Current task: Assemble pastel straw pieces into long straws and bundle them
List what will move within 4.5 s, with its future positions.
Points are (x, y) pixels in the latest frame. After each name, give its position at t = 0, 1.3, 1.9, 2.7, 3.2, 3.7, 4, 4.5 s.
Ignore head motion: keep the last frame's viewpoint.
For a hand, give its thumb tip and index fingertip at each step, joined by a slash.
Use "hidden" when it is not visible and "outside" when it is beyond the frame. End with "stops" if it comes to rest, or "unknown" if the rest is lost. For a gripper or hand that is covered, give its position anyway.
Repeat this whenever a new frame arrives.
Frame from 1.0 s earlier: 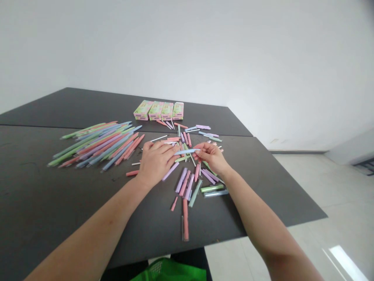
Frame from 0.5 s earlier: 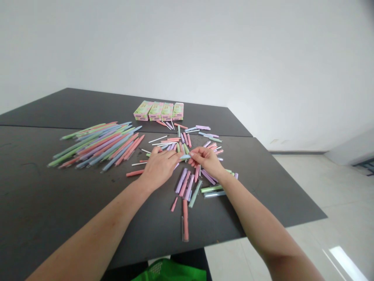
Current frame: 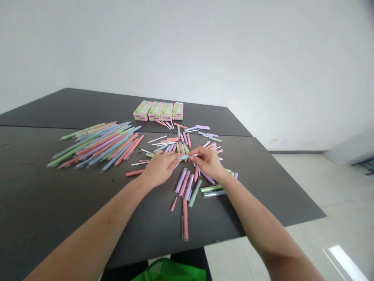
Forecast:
blue pen barrel with refill: (180, 158) (181, 158) (178, 157) (178, 153) (177, 152) (174, 149) (177, 151) (178, 153)
blue pen grip section: (186, 157) (193, 154) (199, 148) hidden hidden (196, 145) (213, 147) (222, 145)
left hand: (178, 159)/(182, 157) (179, 160)/(184, 160) (178, 158)/(183, 156) (177, 155)/(182, 153) (176, 154)/(181, 153) (174, 152)/(179, 149) (175, 154)/(180, 152) (176, 155)/(182, 154)
right hand: (190, 158)/(190, 160) (188, 158)/(188, 154) (195, 150)/(195, 148) (170, 150)/(165, 147) (158, 149)/(158, 148) (196, 142)/(193, 144) (202, 149)/(201, 146) (208, 148)/(208, 148)

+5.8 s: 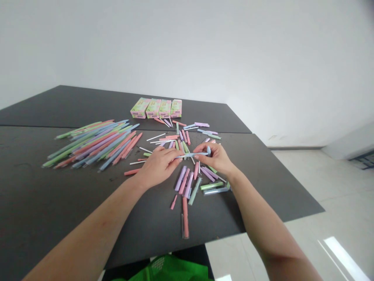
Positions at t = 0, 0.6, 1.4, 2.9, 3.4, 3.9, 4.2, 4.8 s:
blue pen grip section: (209, 150) (204, 155) (204, 153) (203, 154) (204, 154) (201, 155) (200, 153) (209, 148)
left hand: (180, 160)/(185, 157) (182, 161)/(186, 157) (178, 158)/(182, 155) (178, 158)/(182, 155) (177, 157)/(180, 155) (178, 159)/(180, 157) (178, 158)/(181, 156) (171, 151)/(177, 147)
right hand: (195, 157)/(196, 155) (189, 158)/(189, 156) (190, 157)/(190, 154) (189, 154)/(190, 161) (188, 158)/(188, 154) (189, 154)/(191, 162) (188, 152)/(190, 160) (198, 143)/(197, 153)

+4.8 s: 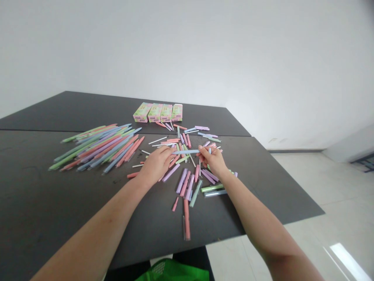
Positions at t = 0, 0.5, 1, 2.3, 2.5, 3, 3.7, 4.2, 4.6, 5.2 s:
blue pen barrel with refill: (178, 153) (178, 152) (133, 134) (135, 148) (135, 150) (133, 154) stops
blue pen grip section: (210, 151) (214, 149) (209, 150) (207, 148) (205, 148) (196, 148) (192, 153) (193, 152) hidden hidden
blue pen grip section: (193, 151) (194, 150) (144, 125) (140, 143) stops
purple pen: hidden hidden (171, 152) (171, 152) (171, 152) (171, 152) (172, 151) (170, 141) (184, 154) (185, 155)
left hand: (173, 154)/(179, 150) (173, 155)/(177, 150) (130, 140)/(131, 136) (128, 149)/(132, 148) (144, 146)/(147, 143) (171, 158)/(177, 156) (167, 157)/(168, 155) (165, 148)/(167, 145) (179, 158)/(182, 158) (178, 157)/(182, 155)
right hand: (199, 147)/(198, 156) (201, 147)/(198, 148) (197, 150)/(197, 149) (202, 149)/(201, 146) (202, 147)/(200, 145) (197, 154)/(195, 150) (198, 153)/(193, 152) (198, 151)/(196, 146) (195, 152)/(191, 150) (195, 152)/(192, 155)

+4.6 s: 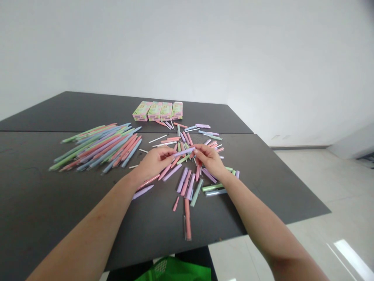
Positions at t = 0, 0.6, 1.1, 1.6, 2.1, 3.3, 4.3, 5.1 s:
purple pen: (182, 153) (182, 154) (179, 153) (182, 149) (183, 150) (180, 151) (175, 155) (174, 153)
small purple pen tip: hidden hidden hidden hidden (191, 193) (191, 193) (189, 166) (217, 143)
purple pen cap: (191, 186) (191, 186) (191, 186) (191, 186) (191, 186) (178, 181) (180, 177) (180, 177)
left hand: (178, 157)/(181, 157) (177, 156)/(182, 153) (178, 155)/(181, 154) (175, 152)/(177, 155) (175, 153)/(178, 154) (176, 153)/(178, 152) (172, 157)/(172, 156) (173, 155)/(174, 154)
right hand: (194, 150)/(190, 148) (195, 150)/(192, 154) (197, 147)/(194, 154) (221, 150)/(218, 151) (205, 168)/(196, 171) (186, 184)/(181, 184) (193, 166)/(192, 168) (220, 148)/(216, 143)

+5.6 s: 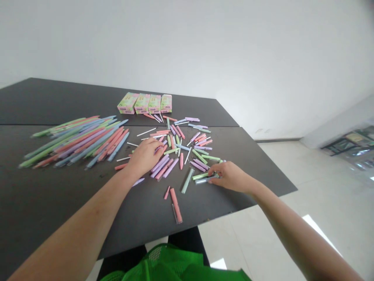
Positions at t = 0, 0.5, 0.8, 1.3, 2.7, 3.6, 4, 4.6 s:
blue cap with clear clip: (206, 180) (194, 158) (172, 149) (167, 148) (158, 156) stops
small translucent pen tip: hidden hidden hidden hidden hidden (170, 181) (170, 181) (163, 181)
left hand: (164, 148)/(165, 148) (172, 147)/(175, 143) (170, 144)/(173, 137) (165, 141)/(167, 139) (162, 145)/(166, 140) (165, 146)/(168, 142) stops
right hand: (210, 181)/(210, 177) (198, 164)/(202, 167) (173, 149)/(177, 156) (171, 157)/(172, 151) (201, 153)/(196, 154) (199, 151)/(196, 152) (192, 157)/(192, 158) (167, 181)/(161, 182)

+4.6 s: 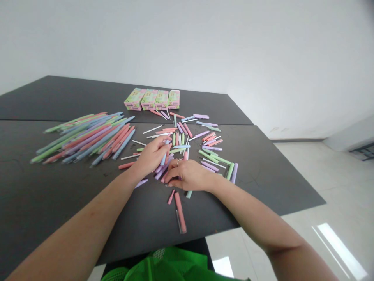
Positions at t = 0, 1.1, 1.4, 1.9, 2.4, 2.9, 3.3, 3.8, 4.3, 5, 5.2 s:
purple pen: (167, 142) (170, 150) stops
small translucent pen tip: (167, 183) (183, 147) (181, 147) (180, 146) (184, 145) (183, 147) (183, 148) (181, 148) (181, 149) (179, 152) (179, 153)
left hand: (171, 146)/(175, 140) (181, 152)/(181, 151) (180, 152)/(181, 153) (180, 152)/(180, 152) (180, 155)/(184, 151) (179, 154)/(184, 149) (179, 154)/(184, 152) (178, 152)/(183, 150) (178, 152)/(183, 150) (177, 153)/(177, 152) (177, 153)/(177, 152)
right hand: (171, 184)/(164, 184) (184, 146)/(183, 146) (184, 147)/(183, 145) (189, 140)/(190, 139) (188, 143)/(188, 143) (185, 145)/(186, 146) (184, 148)/(185, 148) (184, 149)/(184, 149) (183, 150)/(183, 149) (182, 149)/(179, 152) (182, 149)/(179, 154)

